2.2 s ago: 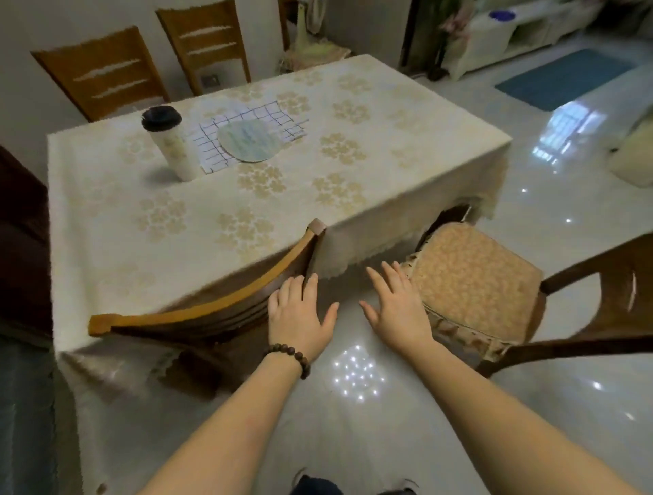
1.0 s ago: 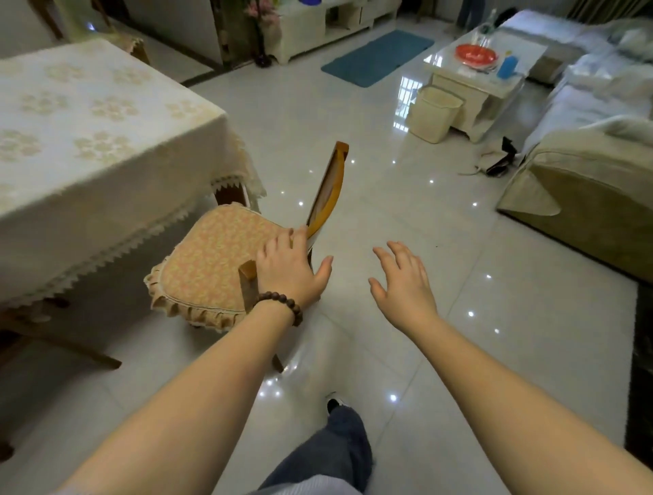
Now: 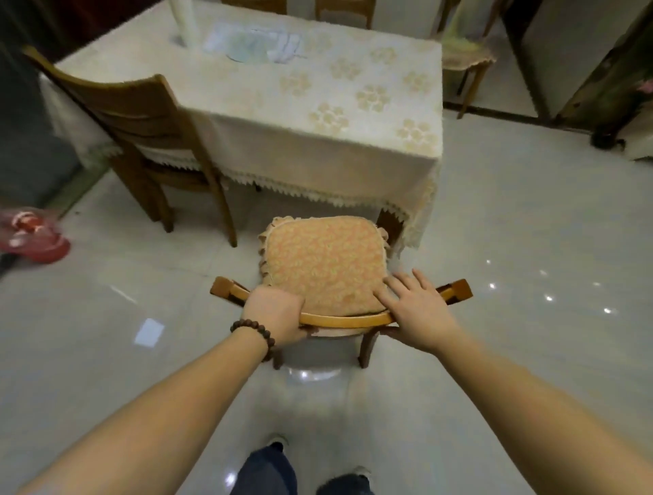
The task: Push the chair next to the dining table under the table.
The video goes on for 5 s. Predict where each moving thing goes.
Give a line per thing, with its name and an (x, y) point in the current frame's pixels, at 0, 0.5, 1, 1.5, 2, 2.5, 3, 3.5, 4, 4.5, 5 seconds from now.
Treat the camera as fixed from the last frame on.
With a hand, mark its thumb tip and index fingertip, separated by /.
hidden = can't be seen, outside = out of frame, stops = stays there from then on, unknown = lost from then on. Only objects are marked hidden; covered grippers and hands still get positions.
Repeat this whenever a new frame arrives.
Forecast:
wooden chair with peach cushion: (332, 296) (330, 290) (316, 261) (303, 229) (310, 207) (321, 193) (321, 183) (316, 178) stops
left hand: (319, 324)/(294, 309) (325, 311)/(295, 305) (295, 250)/(270, 242) (265, 189)/(249, 179) (279, 156)/(264, 146) (294, 136)/(284, 126) (302, 124)/(291, 94) (303, 125)/(295, 100) (297, 128)/(283, 111) (389, 176)/(382, 154) (517, 168)/(504, 147)
right hand: (379, 331)/(373, 290) (391, 315)/(395, 295) (353, 248)/(356, 235) (314, 191)/(322, 183) (322, 161)/(328, 156) (340, 147)/(344, 139) (322, 130)/(338, 116) (326, 125)/(337, 111) (342, 137)/(358, 120) (421, 192)/(445, 183) (550, 193)/(568, 187)

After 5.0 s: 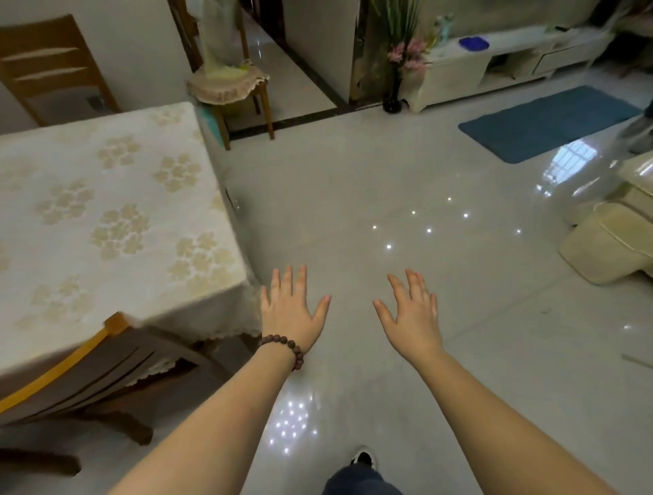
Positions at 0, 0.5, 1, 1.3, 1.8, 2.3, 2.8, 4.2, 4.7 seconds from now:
left hand: (326, 291)/(300, 262) (331, 202)/(308, 185) (284, 114)/(263, 104) (264, 89)/(244, 82) (234, 46)/(215, 43) (169, 34)/(151, 34) (107, 16)/(88, 17) (50, 28)/(32, 33) (56, 31)/(34, 31)
right hand: (378, 299)/(391, 273) (364, 204)/(371, 188) (314, 105)/(318, 104) (290, 84)/(291, 79) (255, 42)/(251, 38) (188, 30)/(185, 29) (124, 10)/(119, 7) (26, 38)/(8, 36) (27, 40)/(25, 42)

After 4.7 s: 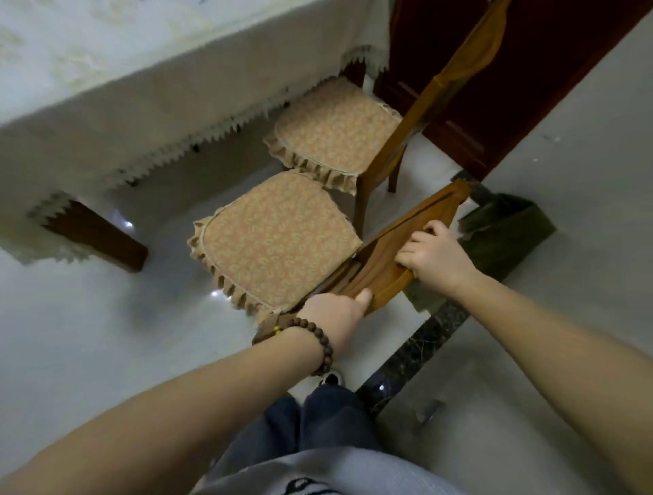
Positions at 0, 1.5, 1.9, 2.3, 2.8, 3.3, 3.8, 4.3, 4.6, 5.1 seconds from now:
wooden chair with peach cushion: (321, 260) (213, 208) (198, 194) (181, 177) (166, 150) (156, 143) (115, 147) (113, 124) (112, 122) (94, 118)
left hand: (337, 315)/(370, 275) (167, 220)/(180, 195) (143, 189)/(149, 161) (119, 165)/(125, 163) (96, 128)/(100, 131) (101, 126)/(78, 126) (47, 134)/(26, 134) (54, 116)/(30, 110) (57, 111)/(31, 92) (46, 109)/(13, 78)
right hand: (401, 273)/(399, 265) (254, 195)/(250, 191) (215, 155)/(213, 156) (215, 152)/(205, 137) (171, 110)/(172, 102) (188, 111)/(167, 87) (128, 113)/(124, 103) (122, 88)/(120, 76) (124, 90)/(112, 70) (110, 94)/(90, 64)

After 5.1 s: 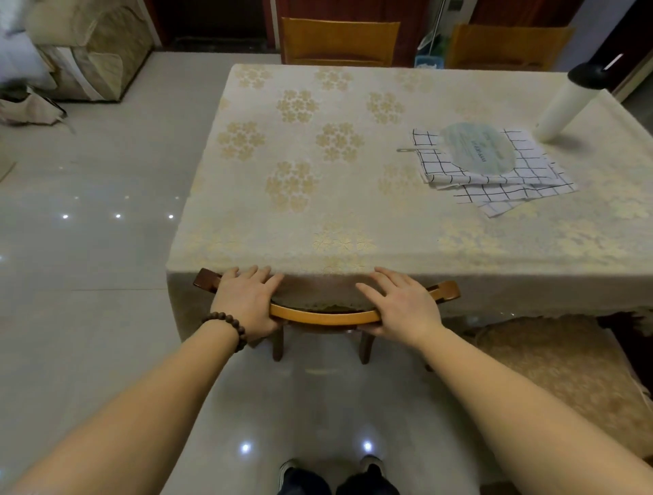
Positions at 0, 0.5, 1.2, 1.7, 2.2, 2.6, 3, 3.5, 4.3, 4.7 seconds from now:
wooden chair with peach cushion: (571, 388) (571, 388) (571, 388) (571, 388) (571, 388) outside outside outside outside outside
left hand: (293, 315)/(288, 265) (299, 317)/(297, 255) (529, 435)/(521, 373) outside outside outside outside outside outside outside
right hand: (359, 327)/(360, 280) (365, 317)/(372, 268) (568, 484)/(621, 458) outside outside outside outside outside outside outside

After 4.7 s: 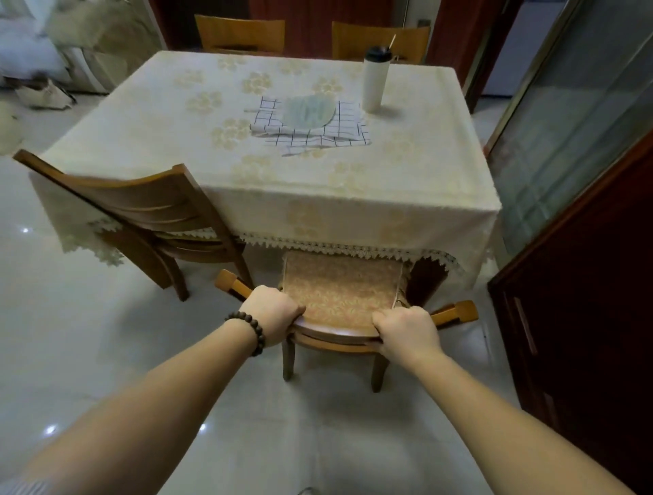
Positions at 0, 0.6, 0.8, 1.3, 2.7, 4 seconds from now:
wooden chair with peach cushion: (339, 318) (359, 277) (360, 265) (350, 247) (343, 222) (366, 212)
left hand: (294, 313)/(293, 312) (324, 252)/(327, 253) (327, 238)/(329, 238) (320, 221)/(321, 219) (316, 208)/(305, 166) (352, 200)/(328, 171)
right hand: (380, 349)/(385, 336) (400, 290)/(409, 275) (395, 265)/(405, 252) (374, 225)/(380, 221) (371, 219)/(381, 187) (392, 200)/(406, 176)

